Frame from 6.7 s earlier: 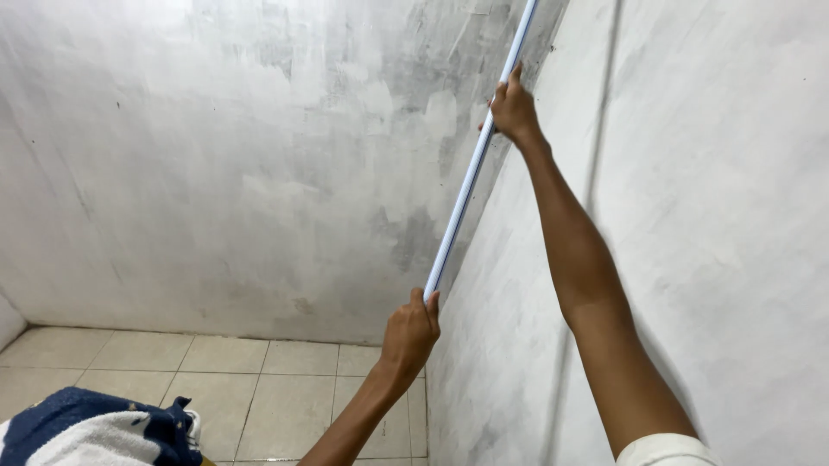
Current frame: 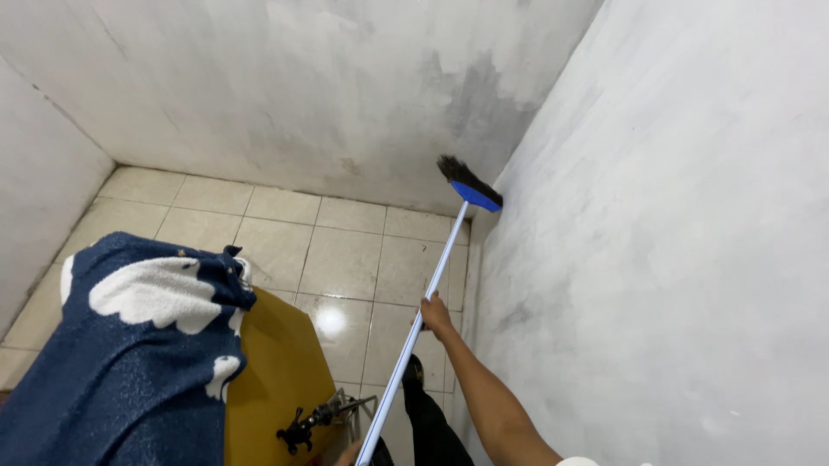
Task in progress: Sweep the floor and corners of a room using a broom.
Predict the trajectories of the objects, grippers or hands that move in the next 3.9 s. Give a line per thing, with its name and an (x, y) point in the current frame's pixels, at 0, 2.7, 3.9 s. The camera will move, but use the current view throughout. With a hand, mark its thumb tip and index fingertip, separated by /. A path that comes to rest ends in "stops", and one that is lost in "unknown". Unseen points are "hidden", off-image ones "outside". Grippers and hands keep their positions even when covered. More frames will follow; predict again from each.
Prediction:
blue broom with black bristles: (433, 287) (398, 269) (324, 337)
left hand: outside/(379, 449) (365, 383)/(363, 388) (302, 400)/(295, 416)
right hand: (425, 297)/(436, 288) (397, 283)/(392, 288) (333, 356)/(333, 362)

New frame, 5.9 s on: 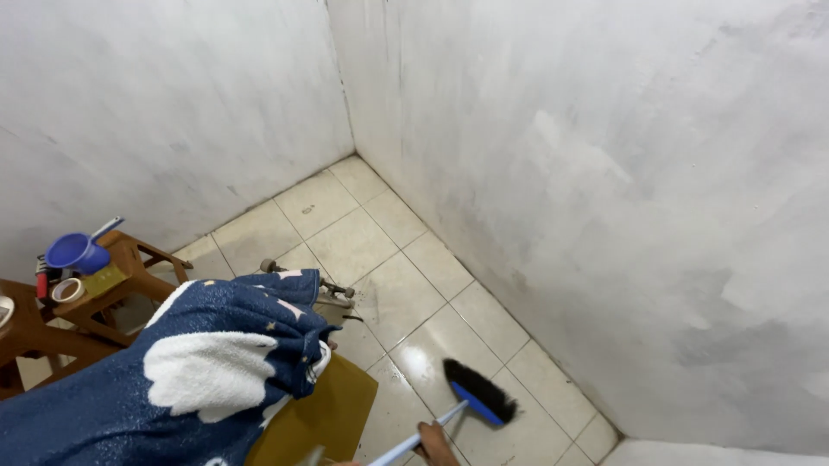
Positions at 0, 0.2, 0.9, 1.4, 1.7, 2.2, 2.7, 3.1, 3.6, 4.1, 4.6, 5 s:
blue broom with black bristles: (443, 419) outside (470, 363) (409, 444) (448, 389) (417, 450) outside outside outside outside outside (388, 451)
right hand: (422, 424)/(431, 423) (388, 450)/(387, 459) (456, 376)/(456, 377) (384, 465)/(392, 459) (442, 394)/(446, 393) (402, 465)/outside outside outside outside outside outside (424, 408)/(422, 408)

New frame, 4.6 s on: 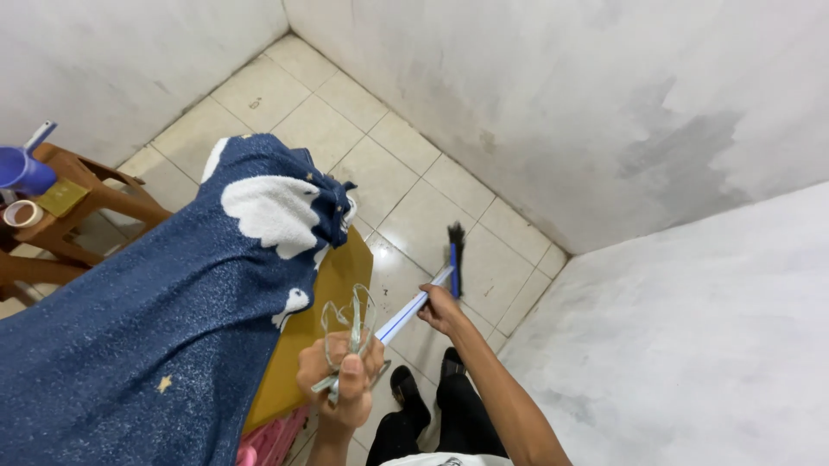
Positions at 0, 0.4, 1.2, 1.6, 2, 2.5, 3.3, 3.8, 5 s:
blue broom with black bristles: (417, 302) (439, 249) (411, 136) (380, 114) (396, 124) (409, 105) (406, 160) (413, 146) (398, 87)
left hand: (356, 356)/(362, 380) (416, 295)/(409, 285) (440, 132)/(433, 141) (421, 108)/(424, 117) (450, 115)/(450, 135) (456, 39)/(435, 67) (427, 140)/(434, 161) (452, 105)/(456, 127) (431, 72)/(438, 80)
right hand: (422, 284)/(418, 293) (448, 229)/(444, 231) (404, 151)/(403, 157) (375, 137)/(378, 142) (400, 167)/(401, 174) (401, 153)/(402, 159) (405, 202)/(405, 210) (403, 174)/(406, 180) (404, 132)/(406, 141)

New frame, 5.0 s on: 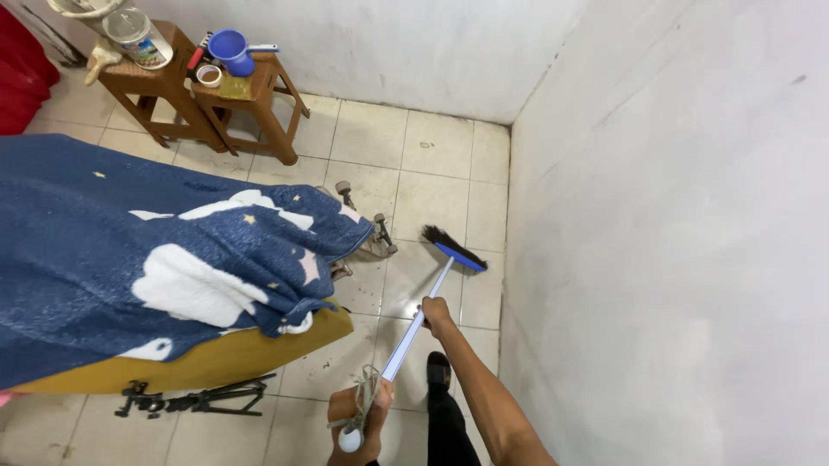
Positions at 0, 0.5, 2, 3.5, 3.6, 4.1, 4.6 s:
blue broom with black bristles: (430, 296) (408, 312) (420, 111) (398, 128) (381, 138) (350, 100) (323, 116)
left hand: (384, 389)/(386, 397) (401, 388)/(390, 405) (482, 71)/(462, 76) (386, 34)/(390, 58) (373, 55)/(373, 87) (342, 28)/(341, 65) (325, 69)/(324, 91)
right hand: (425, 300)/(419, 305) (395, 325)/(391, 336) (407, 169)/(405, 174) (400, 174)/(396, 175) (381, 178)/(378, 179) (355, 141)/(355, 147) (338, 162)/(339, 166)

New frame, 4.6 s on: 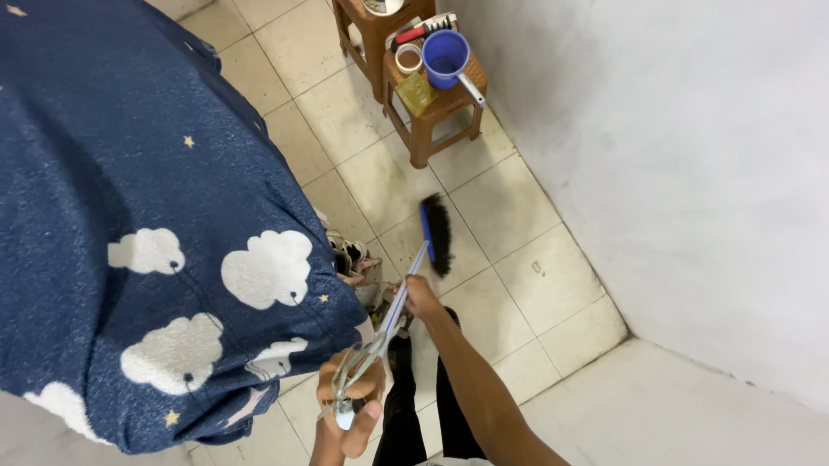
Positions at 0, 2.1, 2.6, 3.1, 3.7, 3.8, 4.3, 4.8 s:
blue broom with black bristles: (407, 282) (448, 225) (403, 244) (408, 271) (382, 288) (371, 294) (482, 340) (423, 330)
right hand: (404, 276)/(400, 280) (442, 228)/(441, 230) (404, 252)/(404, 260) (410, 270)/(406, 274) (392, 272)/(388, 278) (384, 281)/(381, 285) (481, 327)/(478, 330) (427, 308)/(423, 313)

